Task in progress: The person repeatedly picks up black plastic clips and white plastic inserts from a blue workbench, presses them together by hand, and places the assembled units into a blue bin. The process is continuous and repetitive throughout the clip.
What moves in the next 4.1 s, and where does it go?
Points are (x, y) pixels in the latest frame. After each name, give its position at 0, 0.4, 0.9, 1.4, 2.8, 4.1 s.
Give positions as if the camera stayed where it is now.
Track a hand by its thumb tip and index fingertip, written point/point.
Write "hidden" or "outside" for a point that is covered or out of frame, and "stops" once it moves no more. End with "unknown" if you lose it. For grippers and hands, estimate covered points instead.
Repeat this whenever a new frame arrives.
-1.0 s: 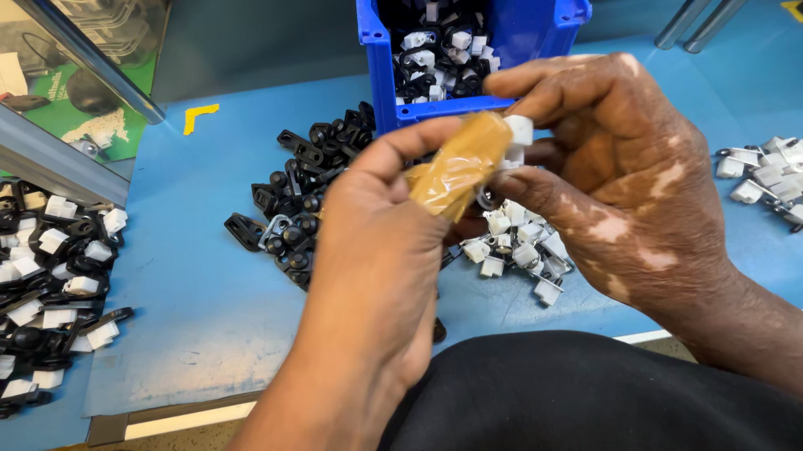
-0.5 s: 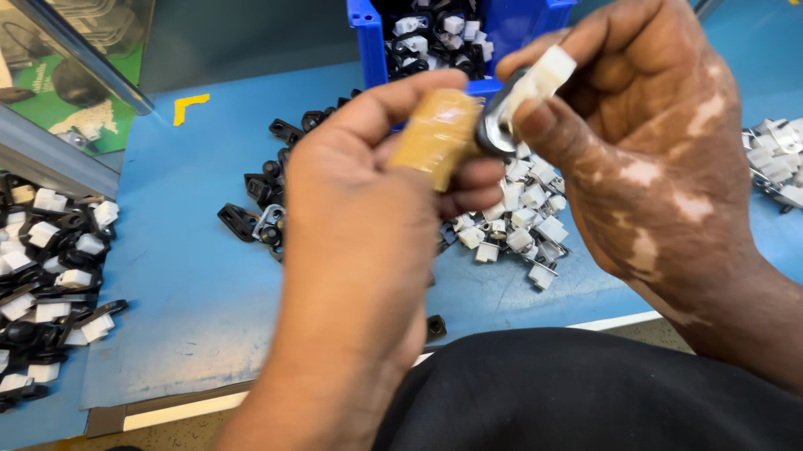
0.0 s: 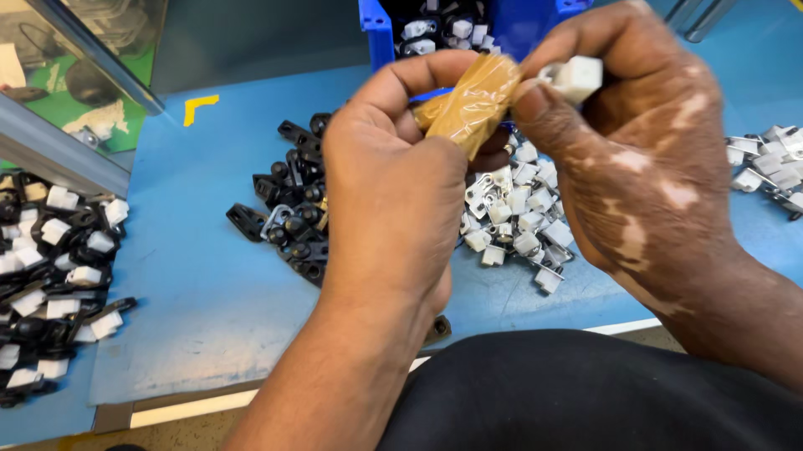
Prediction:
black plastic clip: (517, 90) (490, 118) (552, 82) (500, 129) hidden hidden
white insert with metal plate: (571, 79) (522, 125) (549, 136) (519, 151) hidden hidden
black plastic clip: (435, 331) (435, 331) (435, 331) (435, 331) (430, 224) (520, 178)
white insert with metal plate: hidden hidden hidden hidden (517, 192) (550, 121)
left hand: (492, 82)/(486, 29) (462, 106)/(457, 66) (489, 142)/(481, 79) (464, 153)/(460, 102) (405, 244)/(417, 194) (522, 113)/(522, 61)
right hand: (526, 93)/(533, 81) (516, 160)/(548, 102) (495, 181)/(560, 90) (489, 194)/(529, 124) (512, 213)/(500, 194) (537, 155)/(557, 94)

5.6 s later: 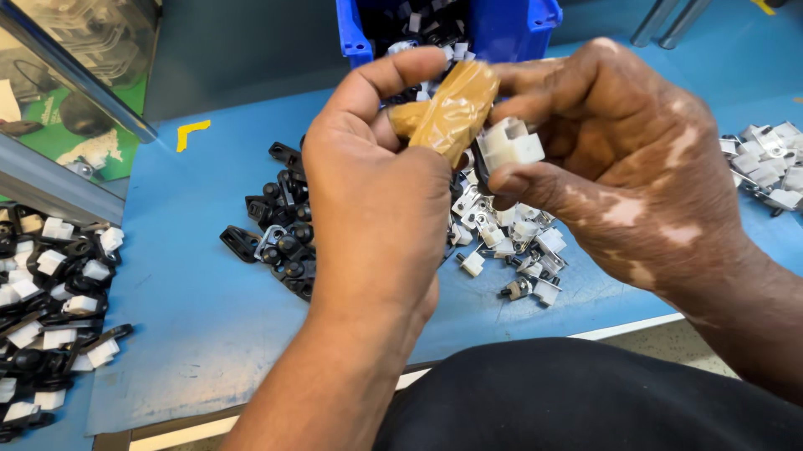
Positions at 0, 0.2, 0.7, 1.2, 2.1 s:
black plastic clip: (482, 157) (512, 120) (528, 115) hidden hidden
white insert with metal plate: (509, 148) (538, 133) (531, 151) hidden hidden
left hand: (459, 117)/(443, 53) (488, 111)/(478, 61) (496, 98)/(490, 31) (422, 236)/(412, 219) (450, 199)/(467, 171)
right hand: (506, 174)/(523, 113) (520, 179)/(563, 96) (513, 215)/(570, 129) (494, 217)/(493, 160) (498, 215)/(489, 185)

